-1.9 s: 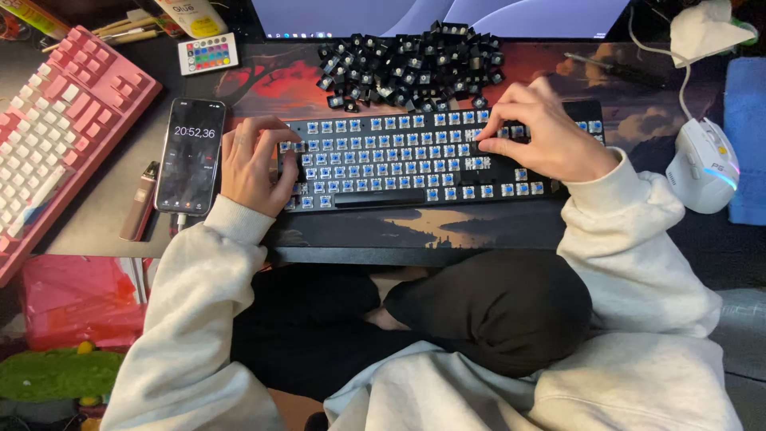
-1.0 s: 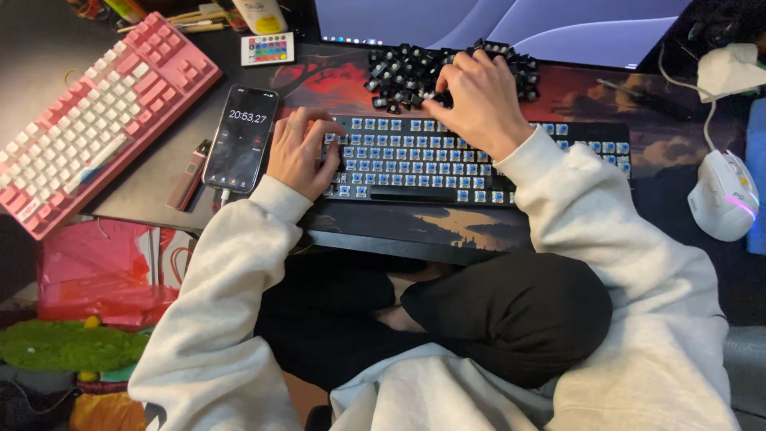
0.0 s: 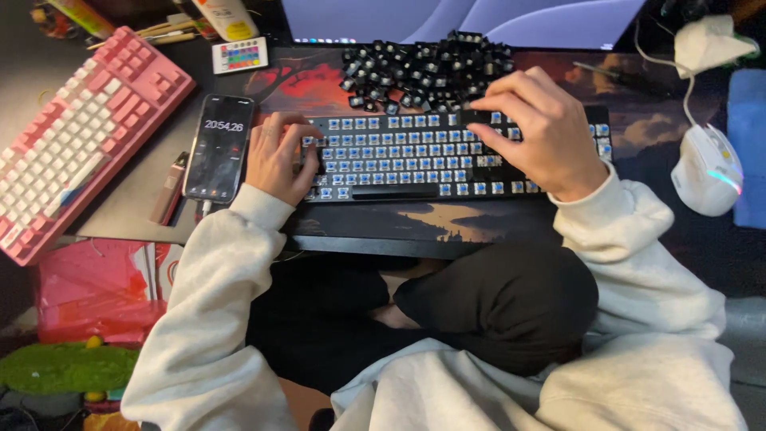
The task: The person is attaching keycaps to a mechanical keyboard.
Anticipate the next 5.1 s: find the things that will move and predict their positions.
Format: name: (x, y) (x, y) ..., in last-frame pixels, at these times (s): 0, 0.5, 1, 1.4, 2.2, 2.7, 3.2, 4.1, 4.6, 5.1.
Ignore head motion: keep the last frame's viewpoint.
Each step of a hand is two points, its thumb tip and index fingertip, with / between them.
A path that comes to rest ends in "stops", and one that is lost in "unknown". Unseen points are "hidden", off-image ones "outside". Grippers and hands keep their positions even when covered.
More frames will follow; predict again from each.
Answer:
wide black keycap: (476, 116) (489, 161) (488, 160) (372, 157) (312, 172) stops
left hand: (313, 151)/(315, 137) (314, 151)/(318, 138) (313, 149)/(315, 134) (280, 134)/(281, 124) (299, 165)/(291, 132) (298, 171)/(293, 137) (302, 172)/(293, 129) (278, 146)/(274, 145) (274, 145)/(272, 145) (272, 139)/(274, 140)
right hand: (473, 129)/(479, 107) (506, 173)/(500, 160) (502, 170)/(500, 148) (380, 165)/(378, 150) (315, 182)/(310, 166) (318, 187)/(309, 176) (318, 188)/(320, 179) (357, 96)/(356, 90) (345, 63)/(340, 59) (327, 71)/(315, 47)

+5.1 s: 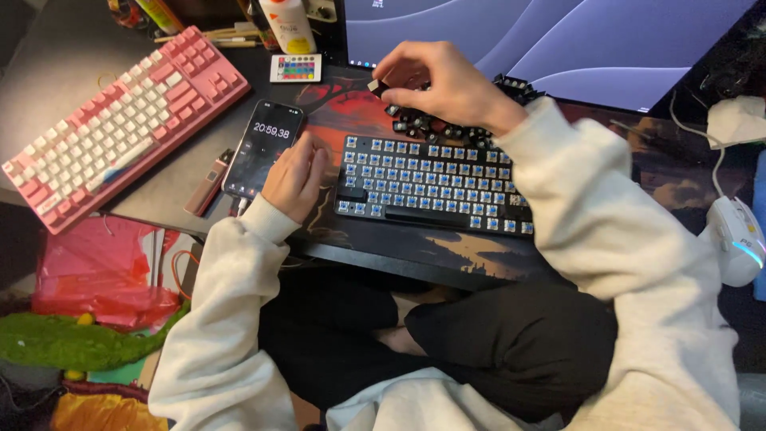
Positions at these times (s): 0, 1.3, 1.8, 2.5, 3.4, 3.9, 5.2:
medium-width black keycap: (377, 87) (350, 180) hidden hidden hidden hidden (360, 186)
left hand: (322, 154)/(323, 155) (338, 174)/(331, 173) (342, 178)/(332, 175) (344, 180)/(338, 176) (342, 178)/(332, 178) (343, 177)/(335, 171) (358, 178)/(335, 171)
right hand: (388, 101)/(380, 77) (352, 184)/(357, 173) (349, 181)/(360, 171) (352, 181)/(362, 169) (348, 181)/(364, 170) (349, 179)/(362, 167) (519, 95)/(528, 85)

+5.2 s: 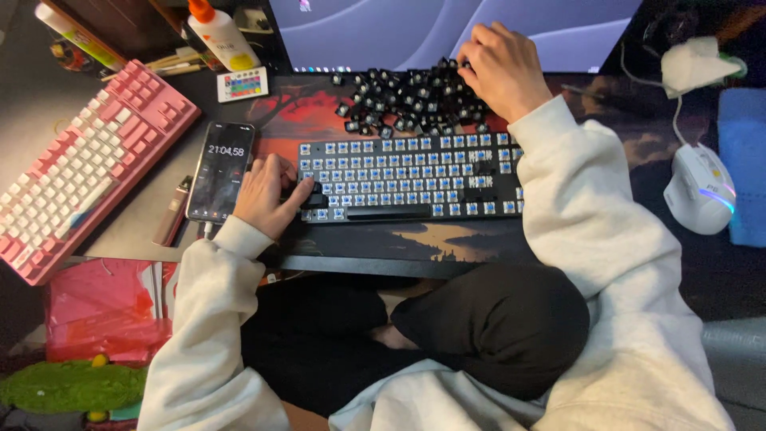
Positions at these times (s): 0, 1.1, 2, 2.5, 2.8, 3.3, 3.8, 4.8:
long black keycap: hidden (474, 14) (670, 123) (626, 180) (601, 171) stops
right hand: (459, 73)/(465, 62) (506, 14)/outside (661, 139)/(677, 125) (611, 173)/(627, 176) (599, 184)/(608, 181) (600, 187)/(606, 176) (602, 188)/(605, 175) (608, 186)/(608, 174)

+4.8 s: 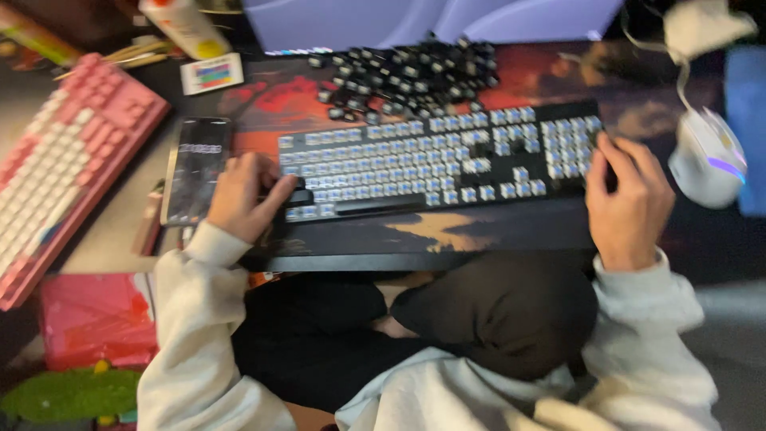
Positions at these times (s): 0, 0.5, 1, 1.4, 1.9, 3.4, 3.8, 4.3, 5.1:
small black keycap: hidden hidden hidden hidden hidden hidden (381, 84) (353, 115) (405, 129)
right hand: (602, 158)/(602, 145) (610, 162)/(616, 140) (598, 164)/(597, 147) (597, 167)/(594, 149) (584, 149)/(601, 145) (419, 47)/(417, 43) (381, 91)/(391, 75) (349, 126)/(358, 105) (412, 143)/(405, 117)

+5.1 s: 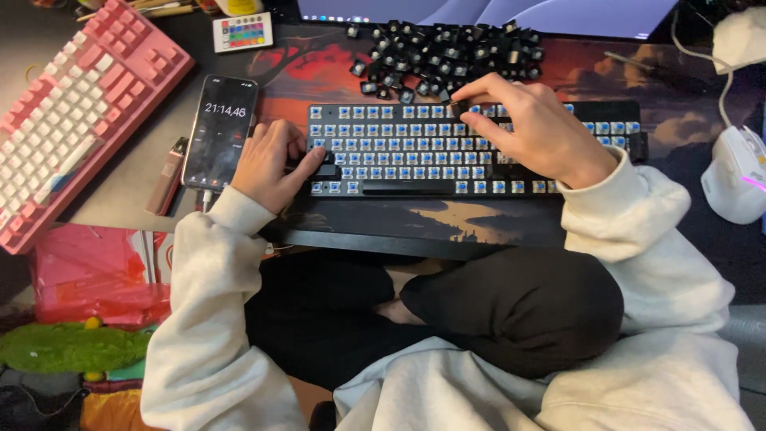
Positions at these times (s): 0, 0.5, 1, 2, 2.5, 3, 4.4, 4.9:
small black keycap: (458, 108) (446, 136) (440, 141) (454, 142) stops
right hand: (464, 123)/(460, 96) (452, 150)/(453, 133) (446, 155)/(448, 134) (458, 153)/(464, 135) (458, 152)/(462, 135) (454, 152)/(461, 136) (430, 89)/(446, 73) (421, 105)/(440, 91)

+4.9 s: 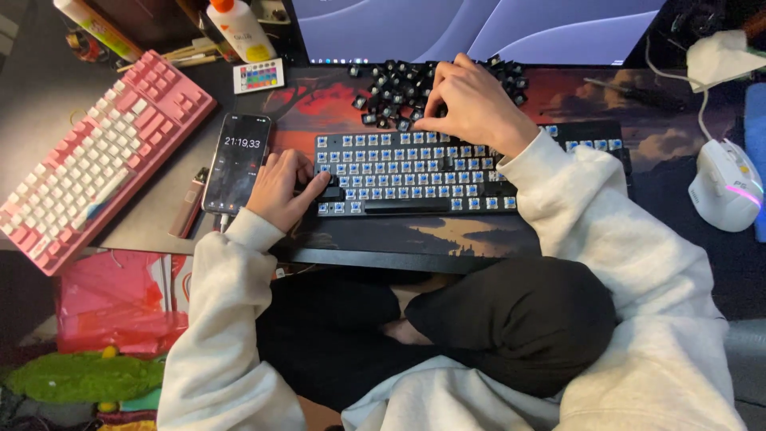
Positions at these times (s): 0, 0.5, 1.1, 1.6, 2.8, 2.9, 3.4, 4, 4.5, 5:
small black keycap: hidden hidden (424, 112) (436, 119) (384, 133) (385, 132) (390, 138) (389, 146) (382, 152) (382, 155)
left hand: (327, 178)/(306, 175) (327, 179)/(307, 175) (328, 180)/(307, 176) (328, 180)/(307, 178) (345, 187)/(344, 153) (349, 190)/(349, 151) (374, 196)/(372, 156) (380, 199)/(379, 158) (318, 165)/(327, 149) (332, 178)/(342, 156)
right hand: (418, 132)/(434, 120) (424, 129)/(421, 114) (428, 119)/(420, 108) (445, 127)/(434, 109) (390, 140)/(385, 122) (389, 140)/(386, 122) (392, 146)/(394, 131) (392, 155)/(393, 138) (385, 164)/(390, 149) (381, 168)/(391, 151)

